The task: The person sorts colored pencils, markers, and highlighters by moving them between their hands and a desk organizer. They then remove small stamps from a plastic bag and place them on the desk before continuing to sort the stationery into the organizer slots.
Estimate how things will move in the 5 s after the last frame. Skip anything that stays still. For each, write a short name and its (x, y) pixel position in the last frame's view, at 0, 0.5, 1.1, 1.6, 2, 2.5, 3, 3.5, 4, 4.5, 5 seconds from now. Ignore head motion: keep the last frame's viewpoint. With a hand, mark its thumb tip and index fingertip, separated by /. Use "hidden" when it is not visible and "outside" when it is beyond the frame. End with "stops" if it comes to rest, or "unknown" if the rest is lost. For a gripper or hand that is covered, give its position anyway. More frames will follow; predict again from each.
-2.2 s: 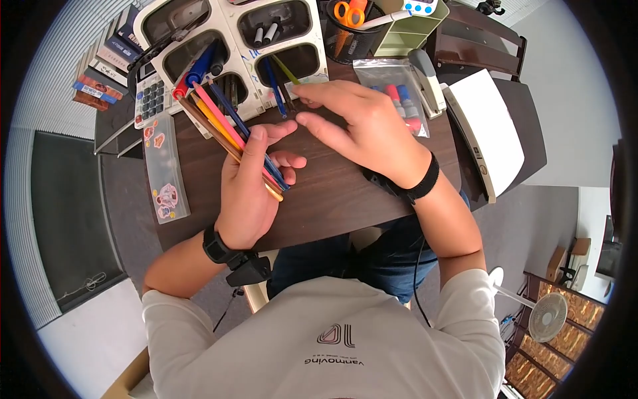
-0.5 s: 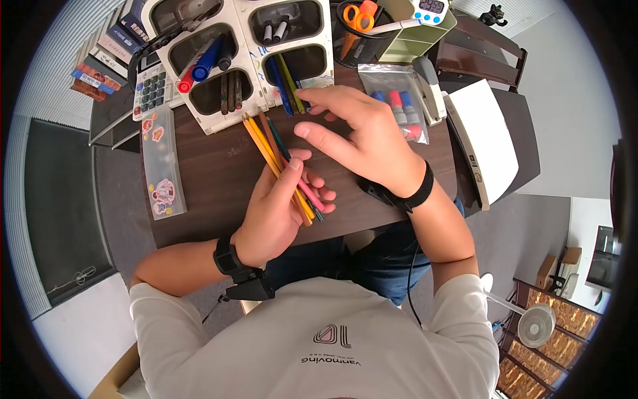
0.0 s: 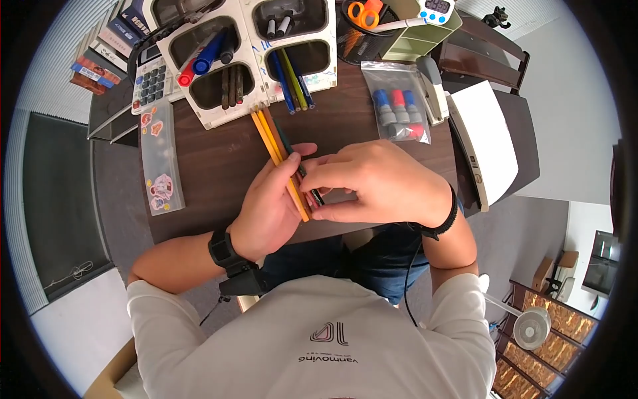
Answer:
pink colored pencil: (304, 174) (299, 159) (306, 160) (345, 154) (319, 73) (312, 74) stops
orange colored pencil: (278, 165) (286, 167) (289, 163) (289, 163) (293, 163) (292, 163) (291, 161) (287, 162) (297, 170) stops
yellow colored pencil: (282, 162) (291, 165) (295, 163) (295, 162) (300, 164) (298, 164) (298, 161) (294, 160) (304, 171) stops
dark green colored pencil: (288, 149) (367, 109) (305, 79) (306, 78) (306, 78) (306, 78) (306, 78) (306, 78) hidden hidden hidden
brown colored pencil: (278, 141) (292, 155) (300, 160) (301, 162) (305, 163) (304, 163) (305, 163) (323, 149) (327, 75) (320, 77) (317, 78)
left hand: (288, 156)/(314, 148) (291, 151)/(323, 145) (295, 151)/(319, 148) (289, 146)/(319, 144) (289, 145)/(324, 147) (291, 147)/(323, 145) (292, 145)/(323, 139) (285, 140)/(321, 139) (297, 150)/(332, 158) (295, 146)/(332, 161) (286, 141)/(331, 142)
right hand: (322, 216)/(313, 193) (399, 173)/(384, 125) (317, 115)/(315, 86) (364, 212)/(344, 181) (331, 119)/(325, 89) (317, 114)/(311, 77) (324, 109)/(320, 82) (359, 224)/(340, 188) (341, 110)/(335, 93) (332, 110)/(324, 85) (328, 230)/(306, 207)

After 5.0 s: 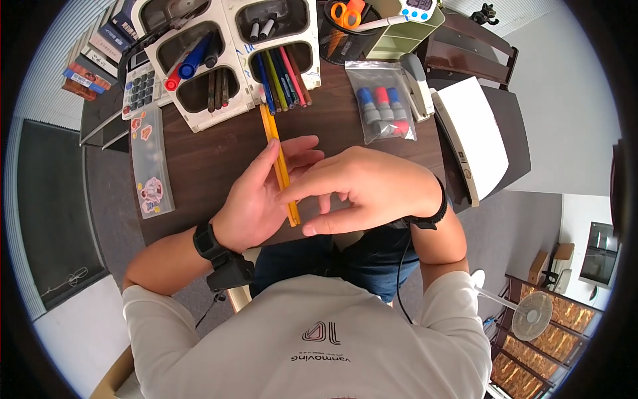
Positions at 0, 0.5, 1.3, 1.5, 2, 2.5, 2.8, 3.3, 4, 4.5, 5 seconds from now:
orange colored pencil: (278, 168) (275, 150) (266, 160) (263, 161) (330, 75) (302, 73) (305, 71) (304, 70) (304, 71) (301, 76) (298, 82)
yellow colored pencil: (283, 167) (331, 90) (302, 74) stops
white markers with black caps: (261, 29) (261, 29) (261, 29) (261, 29) (261, 29) (261, 29) (261, 29) (261, 29) (261, 29) (253, 25) (335, 60)
left hand: (270, 141)/(315, 140) (261, 121)/(304, 109) (252, 130)/(294, 140) (243, 132)/(281, 150) (242, 120)/(290, 124) (233, 117)/(264, 89) (227, 117)/(262, 90) (226, 119)/(260, 89) (225, 122)/(259, 88) (241, 117)/(273, 108) (273, 133)/(288, 141)
right hand: (312, 227)/(290, 204) (379, 116)/(369, 106) (308, 113)/(308, 80) (307, 198)/(286, 167) (338, 114)/(340, 92) (302, 128)/(297, 78) (305, 117)/(305, 71) (312, 103)/(309, 78) (315, 100)/(310, 83) (263, 53)/(262, 35) (376, 61)/(362, 49)

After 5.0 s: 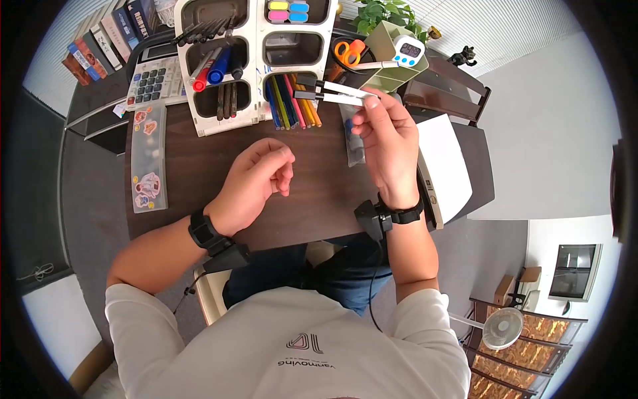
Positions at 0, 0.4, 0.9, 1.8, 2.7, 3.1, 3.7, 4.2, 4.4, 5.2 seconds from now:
pink colored pencil: (295, 102) (295, 102) (296, 103) (262, 127) (306, 137) (303, 133) (286, 163) (280, 157) (280, 174) (267, 166)
orange colored pencil: (312, 109) (312, 109) (308, 100) (278, 148) hidden hidden (288, 168) (292, 167) (284, 172) (276, 178)
yellow colored pencil: (306, 110) (306, 110) (296, 122) (275, 151) (302, 126) (301, 120) hidden hidden hidden hidden
dark green colored pencil: hidden hidden hidden hidden hidden (296, 135) (267, 164) (266, 165) (264, 172) (253, 169)
brown colored pencil: hidden hidden hidden hidden hidden hidden (284, 167) (280, 160) (280, 176) (269, 167)
blue colored pencil: (273, 105) (273, 105) (273, 106) (255, 164) (307, 153) (298, 168) (291, 157) (304, 160) (322, 143) (284, 105)
navy colored pencil: hidden hidden hidden hidden hidden hidden (292, 170) (296, 192) (291, 182) (284, 187)
dark olive colored pencil: hidden hidden hidden hidden hidden hidden (283, 164) (279, 154) (279, 178) (275, 192)
white markers with black caps: (337, 93) (286, 51) (277, 54) stops
left hand: (280, 146)/(291, 156) (279, 145)/(294, 153) (249, 128)/(263, 114) (299, 168)/(290, 177) (308, 178)/(301, 159) (301, 169)/(299, 167) (294, 161)/(301, 152) (288, 162)/(297, 154) (280, 163)/(295, 160) (271, 164)/(287, 163)
right hand: (373, 98)/(362, 87) (313, 63)/(318, 53) (314, 91)/(289, 94) (296, 239)/(285, 230) (302, 147)/(298, 149) (306, 141)/(296, 145) (312, 200)/(327, 162) (331, 206)/(332, 191) (343, 187)/(348, 172) (308, 207)/(317, 192)

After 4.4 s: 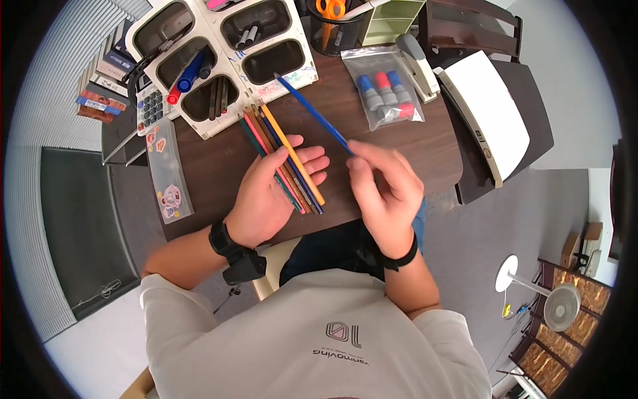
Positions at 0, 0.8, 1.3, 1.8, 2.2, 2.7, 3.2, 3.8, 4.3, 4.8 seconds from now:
pink colored pencil: (274, 162) (260, 157) (262, 156) (273, 170) (276, 172) (271, 162) stops
orange colored pencil: (293, 154) (286, 162) (317, 159) (265, 73) (266, 70) (268, 67) (268, 82) stops
dark green colored pencil: (267, 161) (255, 160) (257, 160) (268, 173) (270, 174) (266, 165) (266, 166) (269, 170) (266, 167) (268, 165)
brown colored pencil: (281, 162) (268, 156) (271, 156) (280, 169) (281, 172) (277, 164) (286, 179) (282, 171) (282, 170) hidden
blue colored pencil: (315, 114) (262, 86) stops
navy colored pencil: (293, 166) (287, 174) (290, 173) (292, 174) (293, 175) (292, 175) (292, 166) (281, 119) (273, 83) (273, 83)
dark olive colored pencil: (286, 163) (284, 180) (286, 181) (285, 172) (287, 173) (289, 175) (291, 176) (287, 168) (286, 167) (290, 154)
left hand: (281, 147)/(301, 138) (272, 151)/(291, 145) (275, 151)/(298, 145) (266, 145)/(306, 145) (266, 145)/(311, 140) (274, 149)/(304, 144) (274, 153)/(302, 144) (273, 147)/(305, 140) (269, 144)/(302, 138) (273, 148)/(305, 136)
right hand: (355, 160)/(354, 141) (318, 191)/(326, 171) (357, 208)/(348, 185) (286, 96)/(283, 87) (276, 97)/(278, 91) (289, 91)/(289, 85) (317, 209)/(319, 187) (303, 92)/(301, 79) (298, 109)/(297, 91) (324, 199)/(323, 177)

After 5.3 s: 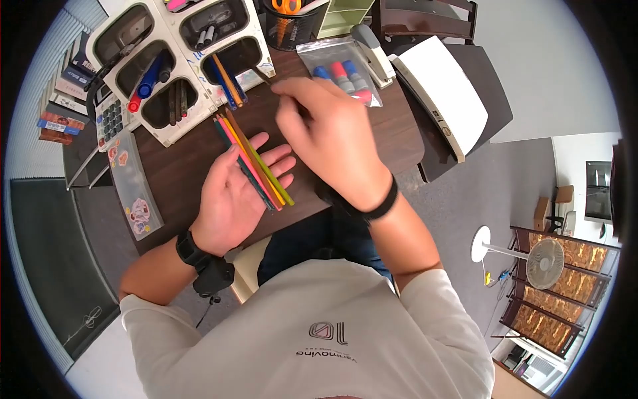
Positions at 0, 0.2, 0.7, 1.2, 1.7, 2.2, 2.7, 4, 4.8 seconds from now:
pink colored pencil: (250, 163) (250, 162) (241, 158) (244, 166) (249, 165) (251, 167) (245, 164) (239, 156) (257, 156)
yellow colored pencil: (253, 162) (254, 160) (261, 166) (269, 173) (265, 171) (264, 172) (260, 170) (251, 157) (243, 60)
dark green colored pencil: (244, 166) (242, 165) (239, 167) (239, 169) (243, 171) (241, 171) (239, 167) (233, 159) (250, 159)
brown colored pencil: hidden hidden hidden (268, 164) (288, 81) (233, 67) (238, 75) stops
yellow-green colored pencil: (262, 165) (258, 161) (254, 161) (251, 148) (265, 163) (263, 162) (262, 155) (242, 73) (242, 73)
dark olive colored pencil: (264, 77) (239, 80) (238, 84) (238, 84) (238, 84) hidden hidden hidden hidden
left hand: (232, 143)/(269, 135) (234, 146)/(266, 134) (238, 147)/(262, 134) (250, 155)/(268, 142) (246, 153)/(268, 141) (240, 150)/(269, 141) (248, 153)/(266, 135) (238, 146)/(261, 129) (236, 144)/(266, 135)
right hand: (293, 103)/(286, 89) (252, 81)/(251, 79) (273, 135)/(279, 117) (303, 194)/(297, 170) (340, 121)/(334, 101) (251, 98)/(250, 80) (303, 188)/(298, 170) (276, 186)/(283, 168) (263, 79)/(263, 74)

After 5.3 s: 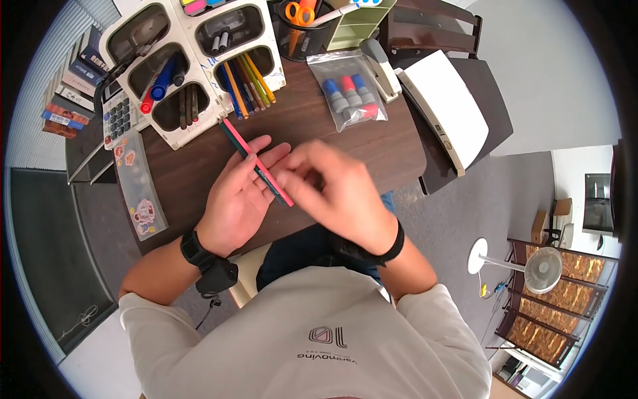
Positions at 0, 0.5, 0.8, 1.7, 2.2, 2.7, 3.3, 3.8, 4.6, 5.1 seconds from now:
pink colored pencil: (259, 163) (289, 137) (263, 71) stops
dark green colored pencil: (253, 165) (260, 165) (259, 164) (292, 123) hidden hidden hidden hidden hidden hidden
bunch of dark brown pens: (188, 106) (188, 106) (188, 106) (188, 106) (188, 106) (188, 106) (188, 106) (187, 99) (169, 142) (180, 116)
left hand: (248, 155)/(268, 139) (247, 152)/(276, 141) (245, 154)/(275, 143) (223, 143)/(264, 125) (203, 141)/(238, 106) (222, 137)/(260, 118) (274, 166)/(292, 150) (202, 126)/(199, 101) (156, 181)/(162, 172) (176, 139)/(174, 118)
right hand: (288, 175)/(295, 164) (341, 180)/(330, 162) (289, 103)/(286, 91) (341, 165)/(334, 150) (273, 90)/(277, 81) (350, 134)/(360, 111) (370, 185)/(377, 165) (383, 174)/(386, 165) (387, 180)/(391, 168) (387, 180)/(391, 168)

